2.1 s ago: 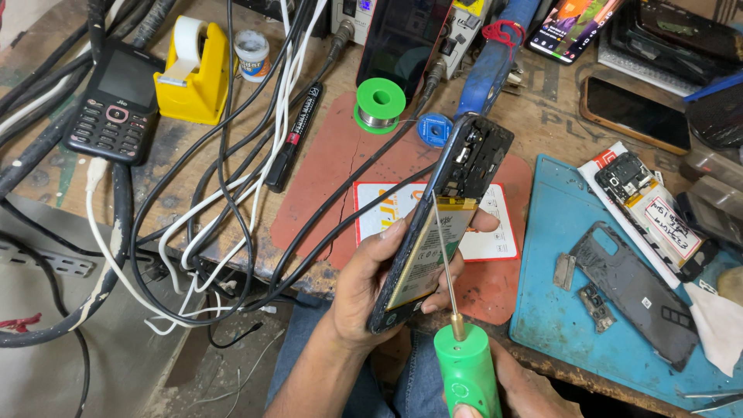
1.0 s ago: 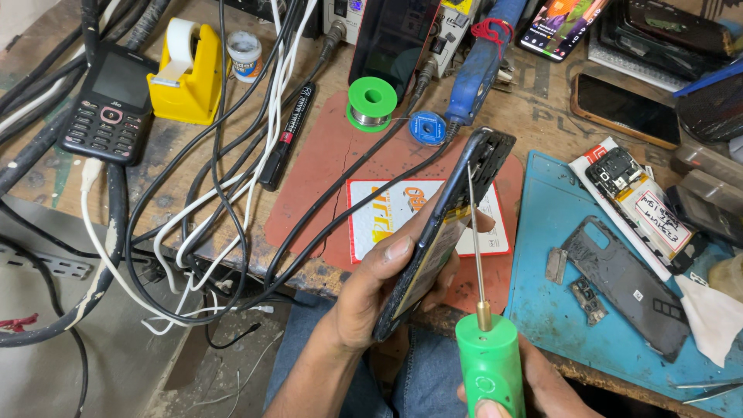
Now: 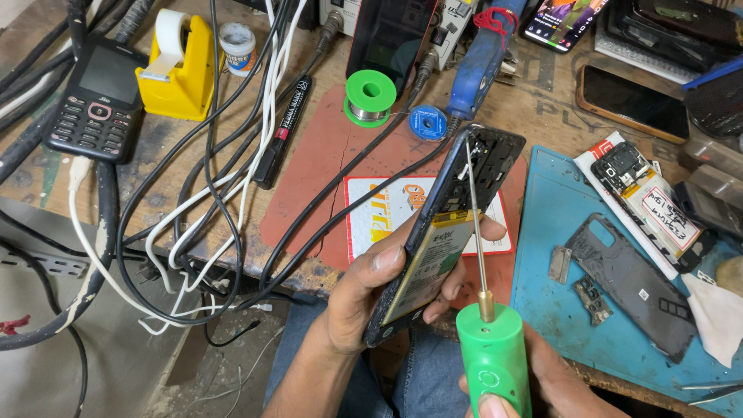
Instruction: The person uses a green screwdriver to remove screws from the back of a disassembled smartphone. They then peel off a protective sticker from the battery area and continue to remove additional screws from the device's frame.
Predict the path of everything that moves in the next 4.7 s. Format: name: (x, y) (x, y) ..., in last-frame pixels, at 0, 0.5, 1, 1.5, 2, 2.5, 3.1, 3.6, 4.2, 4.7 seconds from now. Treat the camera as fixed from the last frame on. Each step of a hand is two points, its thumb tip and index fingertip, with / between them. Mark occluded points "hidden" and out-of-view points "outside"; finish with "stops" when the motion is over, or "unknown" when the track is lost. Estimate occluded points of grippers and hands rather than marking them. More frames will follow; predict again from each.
opened smartphone with yellow-edged battery: (443, 238) (446, 248) (423, 280) (390, 255) (347, 260) (352, 260) (357, 259) (357, 269) (364, 269) (362, 274)
green electric screwdriver: (493, 358) (510, 352) (567, 333) (578, 320) (549, 339) (556, 338) (553, 336) (553, 340) (551, 337) (540, 334)
left hand: (391, 245)/(484, 226) (378, 250)/(491, 247) (337, 270)/(458, 257) (341, 222)/(437, 177) (313, 197)/(439, 159) (316, 209)/(452, 176) (324, 212)/(455, 182) (330, 219)/(464, 196) (334, 223)/(468, 198) (334, 230)/(470, 201)
right hand: (497, 388)/(506, 319) (509, 385)/(511, 317) (573, 350)/(577, 312) (582, 341)/(585, 289) (534, 356)/(559, 302) (540, 356)/(564, 303) (535, 356)/(560, 305) (534, 362)/(560, 310) (533, 358)/(558, 305) (522, 357)/(549, 303)

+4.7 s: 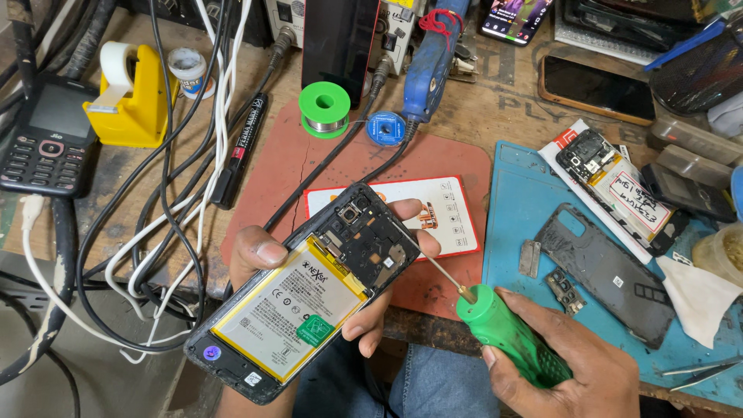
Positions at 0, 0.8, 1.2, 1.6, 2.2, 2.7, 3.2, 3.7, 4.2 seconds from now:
green electric screwdriver: (506, 331) (498, 326) (502, 322) (499, 331) (501, 337) (506, 329) (510, 341) (512, 349) (513, 350)
left hand: (267, 250)/(413, 205) (263, 256)/(414, 203) (273, 262)/(417, 202) (255, 259)/(408, 205) (246, 255)/(407, 213) (273, 270)/(419, 211) (255, 264)/(405, 197) (250, 274)/(396, 194) (243, 271)/(389, 195)
right hand: (491, 355)/(513, 298) (484, 350)/(507, 296) (487, 344)/(508, 293) (491, 355)/(507, 299) (495, 361)/(508, 303) (499, 355)/(514, 302) (503, 365)/(515, 309) (506, 369)/(518, 319) (507, 372)/(520, 320)

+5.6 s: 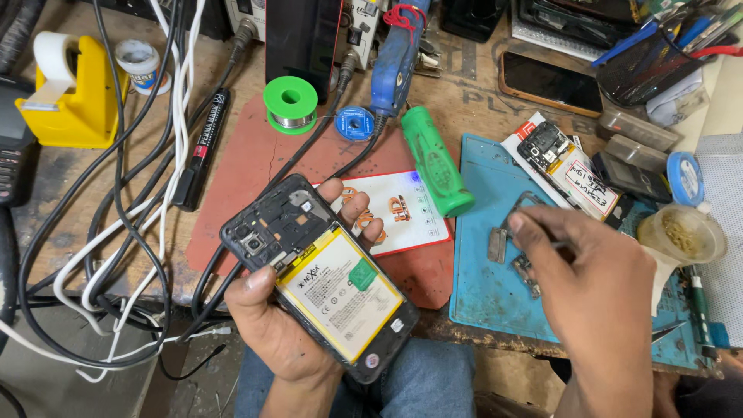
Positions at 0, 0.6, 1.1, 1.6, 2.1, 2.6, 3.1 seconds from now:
opened smartphone with yellow-edged battery: (320, 279) (381, 297) (384, 306) (399, 304) (376, 302) stops
small flat metal blade: (497, 244) (483, 240) (478, 251) (420, 256) (366, 249) (367, 244) (363, 250)
left hand: (261, 268)/(307, 185) (281, 317)/(321, 212) (279, 326)/(344, 226) (310, 305)/(367, 226) (302, 304)/(359, 223) (303, 298)/(365, 219) (305, 301)/(366, 224)
right hand: (518, 226)/(526, 218) (489, 259)/(503, 255) (482, 265)/(487, 244) (419, 293)/(433, 260) (383, 275)/(386, 240) (382, 267)/(390, 237) (380, 272)/(382, 241)

